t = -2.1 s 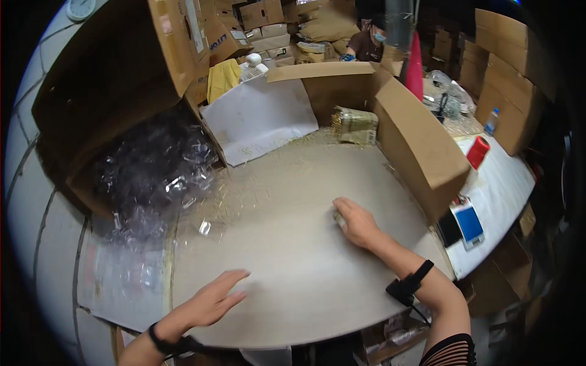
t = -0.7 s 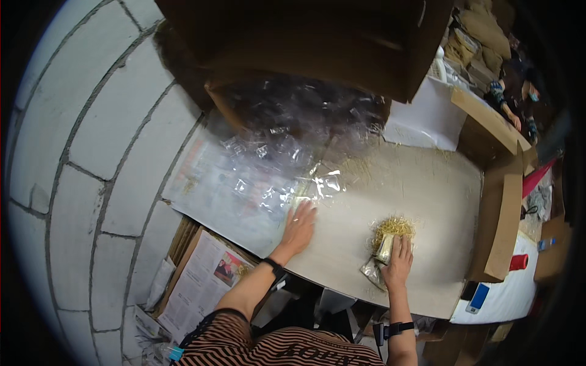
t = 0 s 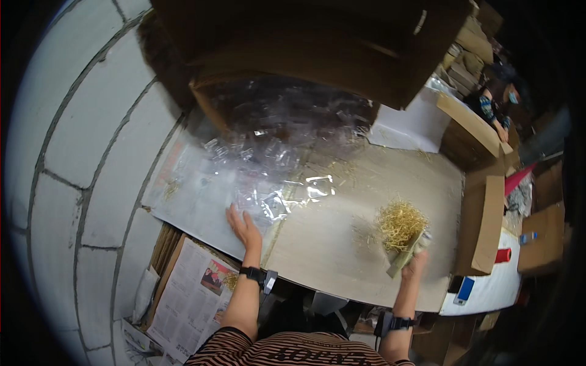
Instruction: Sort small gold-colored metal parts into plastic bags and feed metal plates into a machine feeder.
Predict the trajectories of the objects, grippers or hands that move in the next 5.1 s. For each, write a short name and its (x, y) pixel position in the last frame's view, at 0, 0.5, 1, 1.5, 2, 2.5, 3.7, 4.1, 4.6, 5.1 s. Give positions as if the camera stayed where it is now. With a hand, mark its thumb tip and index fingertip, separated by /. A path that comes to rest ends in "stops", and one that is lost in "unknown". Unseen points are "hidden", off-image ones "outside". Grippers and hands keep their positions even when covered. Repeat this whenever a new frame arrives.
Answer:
yellowish printed plastic bag: (408, 253) (390, 240) (390, 230) (387, 228) (379, 233) (430, 234) (434, 243) (430, 244) (427, 234) (425, 246)
clump of gold metal pins: (400, 225) (390, 215) (385, 199) (387, 195) (377, 204) (424, 208) (444, 214) (441, 210) (430, 204) (427, 214)
left hand: (247, 212)/(232, 205) (257, 242)/(241, 229) unknown
right hand: (411, 240)/(412, 234) (397, 239)/(396, 236) (396, 217)/(389, 213) (393, 205)/(376, 197) (380, 227)/(373, 221) (436, 226)/(435, 224) (440, 236)/(437, 227) (431, 228)/(428, 224) (446, 219)/(437, 211) (432, 229)/(431, 221)

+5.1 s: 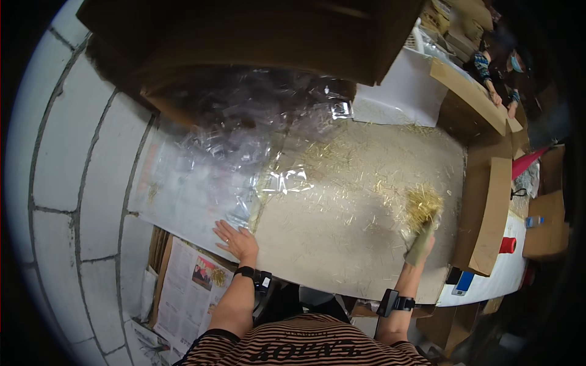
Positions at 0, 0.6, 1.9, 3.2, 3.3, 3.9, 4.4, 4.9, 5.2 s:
yellowish printed plastic bag: (419, 242) (422, 245) (388, 275) (405, 261) (407, 260) (399, 262) (409, 250) (404, 241) (413, 243)
clump of gold metal pins: (422, 205) (422, 213) (383, 249) (398, 234) (402, 237) (391, 238) (402, 223) (400, 217) (414, 215)
right hand: (429, 219)/(429, 208) (436, 232)/(436, 228) (395, 259)/(390, 258) (408, 247)/(409, 244) (410, 247)/(410, 244) (405, 249)/(407, 245) (412, 241)/(414, 238) (412, 234)/(410, 232) (420, 233)/(418, 229)

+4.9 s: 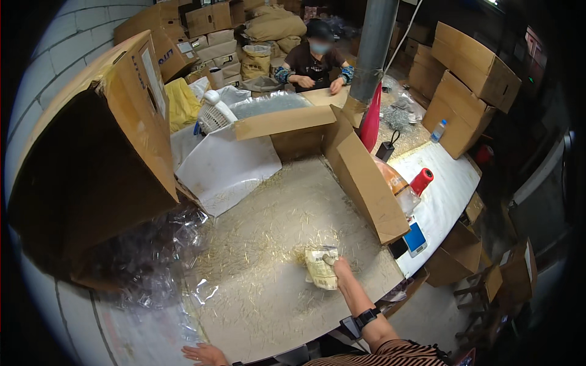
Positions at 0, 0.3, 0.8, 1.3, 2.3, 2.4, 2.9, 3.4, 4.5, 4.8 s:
yellowish printed plastic bag: (322, 267) (323, 263) (315, 275) (323, 283) (316, 288) (315, 291) (325, 275) (329, 268) (345, 214) (325, 202)
clump of gold metal pins: (302, 254) (309, 246) (305, 269) (314, 278) (284, 292) (280, 297) (288, 286) (287, 283) (277, 271) (277, 271)
left hand: (198, 344)/(184, 346) (197, 346)/(182, 348) (200, 345)/(185, 348) (200, 346)/(184, 348) (283, 290)/(280, 291) (276, 290)/(275, 294) (285, 284)/(286, 291) (280, 275)/(281, 284) (279, 282)/(280, 284) (275, 288)/(274, 291)
right hand: (322, 258)/(321, 257) (324, 253)/(321, 251) (326, 264)/(324, 261) (328, 272)/(325, 269) (312, 272)/(311, 277) (315, 277)/(314, 279) (328, 261)/(327, 264) (338, 257)/(337, 265) (347, 204)/(332, 202) (341, 206)/(328, 205)

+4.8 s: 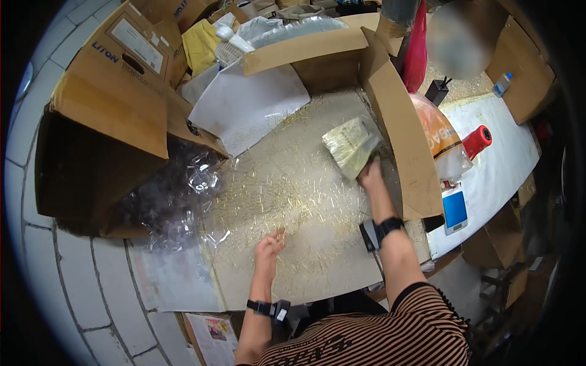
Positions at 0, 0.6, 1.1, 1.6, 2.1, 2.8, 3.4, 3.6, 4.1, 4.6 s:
yellowish printed plastic bag: (353, 146) (347, 163) (347, 163) (347, 163) hidden hidden hidden hidden hidden hidden
left hand: (280, 244)/(277, 247) (265, 258)/(264, 252) (273, 285)/(277, 278) (388, 302)/(388, 297) (468, 286)/(466, 287) (522, 285)/(520, 287) (527, 304)/(526, 306) (523, 307)/(521, 309) (516, 311)/(514, 312) (508, 338)/(501, 342)
right hand: (376, 151)/(362, 148) (403, 243)/(415, 227) (398, 279)/(402, 268) (414, 348)/(413, 348) (379, 365)/(376, 364) (441, 360)/(440, 359) (489, 342)/(488, 345) (491, 342)/(491, 344) (493, 345)/(491, 346) (502, 343)/(501, 342)

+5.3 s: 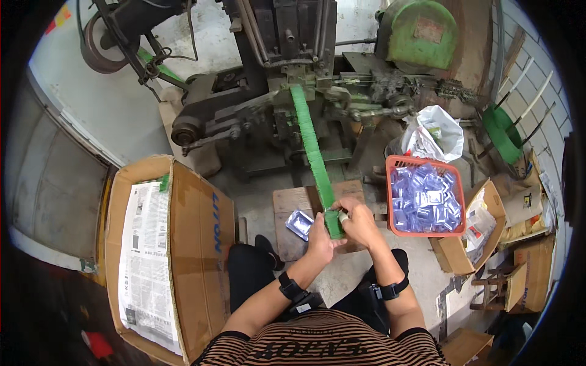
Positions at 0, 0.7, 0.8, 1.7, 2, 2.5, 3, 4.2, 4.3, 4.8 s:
clear tray of green clips: (334, 225) (322, 263) (307, 259) (167, 182) (154, 186) stops
left hand: (319, 213)/(334, 214) (312, 244)/(327, 246) (296, 239)/(313, 243) (158, 175)/(159, 178) (148, 165)/(150, 161) (303, 222)/(317, 215) (296, 209)/(309, 192) (323, 218)/(342, 221) (319, 214)/(338, 216) (318, 209)/(335, 210)
right hand: (344, 217)/(336, 208) (370, 226)/(368, 216) (367, 224)/(367, 214) (355, 218)/(359, 212) (351, 209)/(353, 202) (360, 199)/(363, 198) (294, 267)/(296, 260) (341, 197)/(329, 183) (345, 204)/(332, 195) (344, 195)/(332, 183)

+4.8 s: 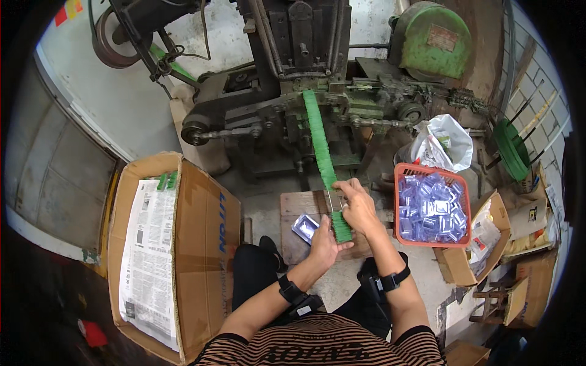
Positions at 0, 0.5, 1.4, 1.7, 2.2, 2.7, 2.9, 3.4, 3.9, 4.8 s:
clear tray of green clips: (342, 228) (339, 229) (343, 249) (346, 268) (339, 281) (334, 272) (337, 261) (333, 259) (336, 279) (310, 255)
small pinch of green clips: hidden hidden hidden hidden (347, 263) (345, 248) (349, 233) (343, 226) stops
left hand: (324, 215)/(341, 217) (326, 213)/(341, 218) (338, 230)/(349, 235) (343, 246)/(353, 252) (348, 268)/(352, 268) (342, 260)/(346, 260) (342, 249)/(346, 251) (339, 248)/(342, 249) (343, 267)/(347, 267) (306, 230)/(319, 239)
right hand: (350, 202)/(339, 190) (346, 218)/(341, 213) (355, 246)/(350, 232) (361, 263)/(355, 250) (359, 268)/(354, 264) (350, 250)/(347, 250) (350, 236)/(348, 237) (349, 239)/(349, 234) (341, 259)/(339, 255) (384, 239)/(381, 232)

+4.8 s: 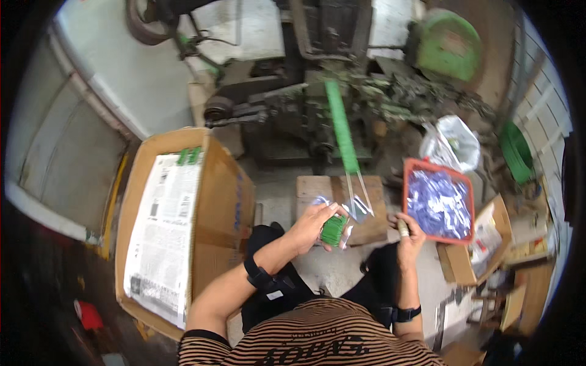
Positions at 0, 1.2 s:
clear tray of green clips: (334, 230) (181, 159)
left hand: (333, 204)/(343, 214) (176, 156)/(174, 154)
right hand: (400, 223)/(397, 216) (380, 209)/(376, 220)

